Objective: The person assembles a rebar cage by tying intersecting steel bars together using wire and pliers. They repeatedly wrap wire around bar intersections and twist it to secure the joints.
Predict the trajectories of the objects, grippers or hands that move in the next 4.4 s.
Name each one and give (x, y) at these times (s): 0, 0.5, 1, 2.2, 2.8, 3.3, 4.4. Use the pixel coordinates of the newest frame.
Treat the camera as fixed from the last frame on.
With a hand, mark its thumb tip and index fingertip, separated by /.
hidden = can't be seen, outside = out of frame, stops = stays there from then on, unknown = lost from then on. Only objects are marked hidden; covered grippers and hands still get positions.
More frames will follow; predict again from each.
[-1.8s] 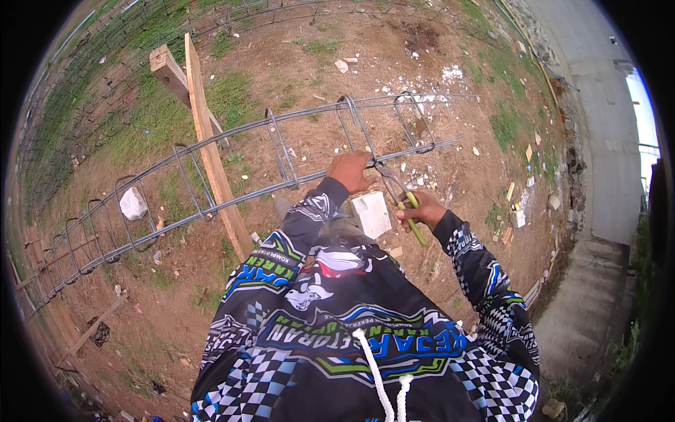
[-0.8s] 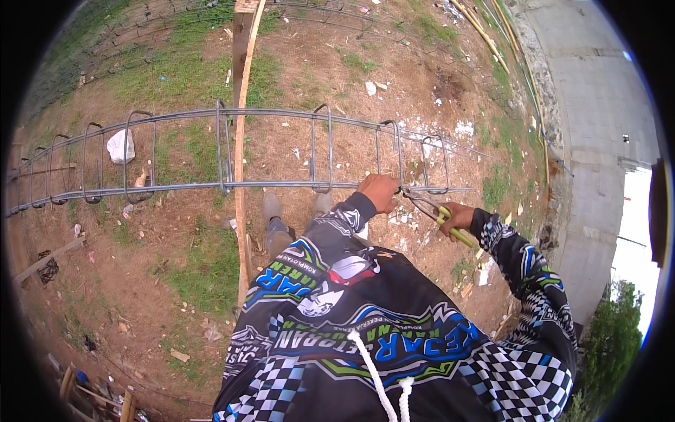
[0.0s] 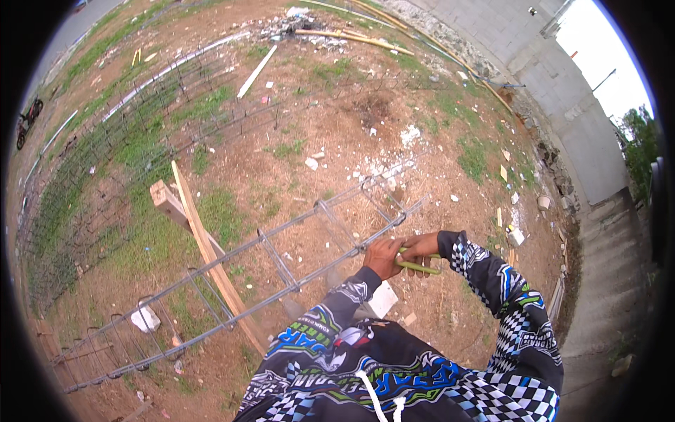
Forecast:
pliers with yellow-green handles: (411, 264) (391, 226) (378, 218) (388, 214) (384, 209) (381, 198) (387, 190)
left hand: (402, 263)/(405, 239) (390, 241)/(385, 231) (386, 227)/(365, 214) (387, 228)/(368, 206) (392, 238)/(374, 212) (375, 226)/(364, 210) (375, 226)/(365, 207)
right hand: (399, 258)/(404, 266) (399, 231)/(374, 211) (397, 192)/(375, 205) (375, 201)/(374, 209) (367, 198)/(372, 209) (363, 190)/(368, 194) (369, 180)/(375, 193)

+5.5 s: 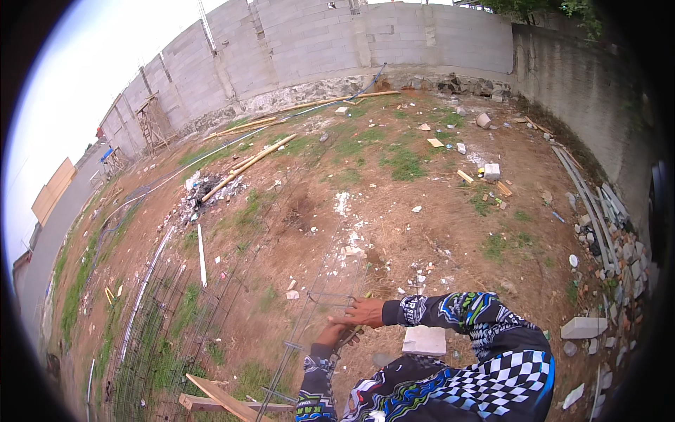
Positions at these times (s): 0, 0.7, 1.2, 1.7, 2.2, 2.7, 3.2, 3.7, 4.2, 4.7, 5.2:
pliers with yellow-green handles: (353, 312) (372, 312) (344, 288) (363, 316) (350, 316) stops
thin tie wire: hidden (293, 338) (299, 361) (295, 374) (321, 363) (307, 340) (307, 392) (284, 398) (274, 390) (269, 389) (264, 392)
left hand: (349, 326)/(356, 325) (281, 329)/(292, 331) (296, 353)/(307, 350) (291, 363)/(300, 360) (325, 355)/(322, 357) (274, 385)/(257, 394) (297, 401)/(307, 399) (286, 406)/(283, 413) (279, 392)/(277, 397) (266, 386)/(270, 398) (262, 395)/(261, 391)
right hand: (360, 321)/(331, 320) (386, 314)/(378, 310) (345, 308)/(331, 295) (364, 324)/(360, 319) (328, 334)/(318, 331) (298, 347)/(297, 351) (315, 378)/(316, 381) (289, 392)/(290, 389) (291, 394)/(290, 391) (291, 392)/(292, 388) (289, 379)/(291, 377)

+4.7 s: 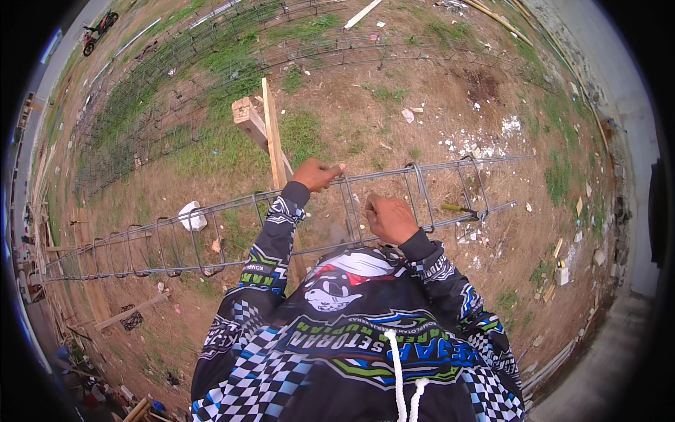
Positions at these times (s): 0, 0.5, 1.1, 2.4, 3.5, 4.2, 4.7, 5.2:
thin tie wire: (346, 181) (339, 178) (337, 180) (341, 178) (336, 174) (332, 167) (347, 172) (350, 175)
left hand: (343, 172)/(327, 183) (327, 174)/(328, 168) (332, 170)/(322, 180) (344, 166)/(342, 165) (334, 175)/(325, 175) (334, 173)/(327, 173) (343, 171)/(338, 168) (347, 176)/(340, 172)
right hand: (368, 213)/(373, 210) (384, 203)/(387, 203) (347, 206)/(350, 199) (347, 220)/(348, 217) (336, 179)/(345, 170) (344, 160)/(351, 152) (353, 187)/(351, 176) (348, 182)/(346, 184)

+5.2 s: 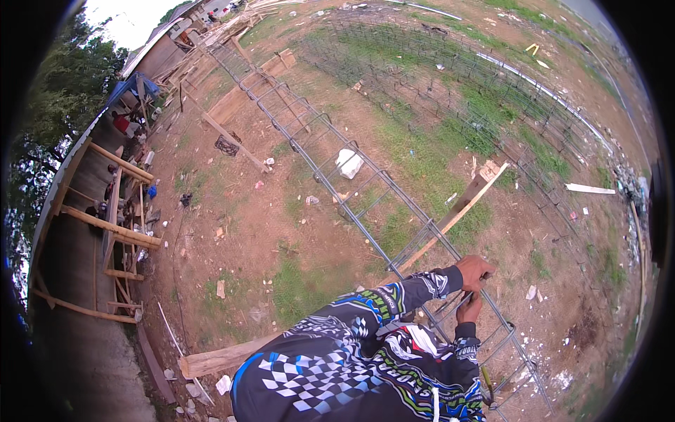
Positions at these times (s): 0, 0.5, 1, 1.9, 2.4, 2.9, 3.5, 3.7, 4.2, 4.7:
pliers with yellow-green handles: (487, 384) (487, 384) (487, 384) (486, 386) (485, 386) (493, 394) (553, 319) (519, 287) (511, 279) (518, 274)
thin tie wire: (478, 285) (475, 280) (479, 268) (476, 264) (472, 277) (475, 270) (474, 263) (472, 265) (466, 271) (471, 269)
left hand: (479, 284)/(479, 277) (476, 282)/(476, 276) (475, 288)/(482, 267) (477, 284)/(475, 279) (484, 280)/(474, 279) (485, 272)/(482, 268) (485, 266)/(478, 264) (483, 266)/(476, 265) (461, 278)/(473, 267) (464, 276)/(472, 272)
right hand: (469, 286)/(466, 285) (471, 296)/(468, 301) (488, 264)/(494, 261) (488, 275)/(494, 271) (482, 387)/(487, 392) (499, 409)/(501, 412) (562, 315)/(565, 298) (527, 282)/(536, 276) (521, 274)/(522, 265) (524, 258)/(512, 261)

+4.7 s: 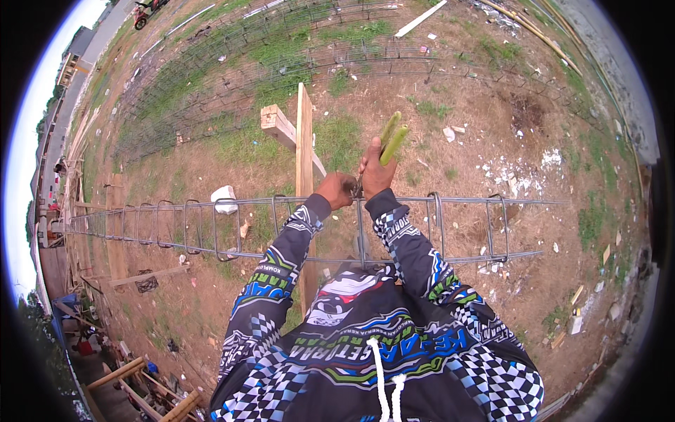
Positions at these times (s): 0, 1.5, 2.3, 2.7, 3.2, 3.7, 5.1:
pliers with yellow-green handles: (384, 153) (357, 148) (349, 151) (352, 163) (390, 176) (363, 136) (355, 129)
thin tie wire: (350, 189) (315, 175) hidden hidden hidden hidden hidden
left hand: (350, 200)/(354, 190) (323, 161)/(327, 161) (361, 132)/(359, 147) (369, 135)/(355, 125) (407, 173)/(391, 178) (385, 136)/(368, 142) (386, 130)/(364, 131)
right hand: (374, 137)/(370, 149) (344, 148)/(350, 150) (324, 178)/(334, 157) (335, 165)/(336, 145) (352, 185)/(362, 164) (346, 174)/(354, 151) (349, 161)/(356, 146)

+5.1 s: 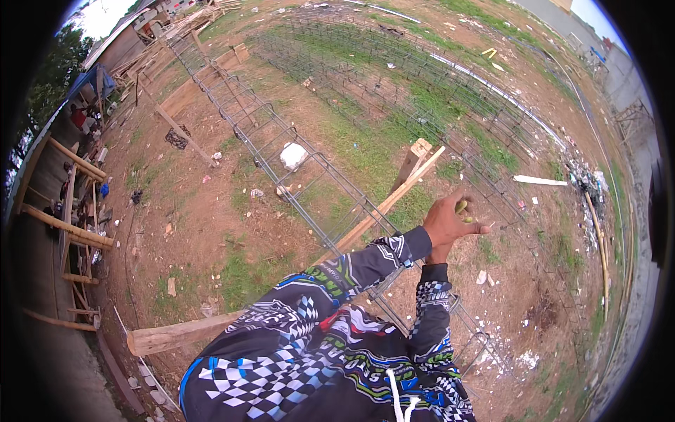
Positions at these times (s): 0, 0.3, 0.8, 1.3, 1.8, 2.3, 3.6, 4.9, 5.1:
pliers with yellow-green handles: (463, 212) (438, 242) (424, 223) (442, 214) (434, 213) (457, 246) (454, 269) hidden hidden
left hand: (486, 231)/(471, 219) (473, 248)/(456, 235) (463, 216)/(451, 218) (478, 219)/(460, 222) (465, 221)/(453, 219) (451, 222)/(455, 202) (407, 222)/(408, 221) (412, 304)/(420, 304) (421, 308)/(429, 311)
right hand: (432, 226)/(443, 222) (402, 250)/(422, 245) (412, 222)/(420, 213) (419, 221)/(428, 218) (412, 219)/(428, 215) (447, 228)/(438, 234) (471, 269)/(465, 258) (438, 340)/(440, 332) (439, 334)/(442, 328)

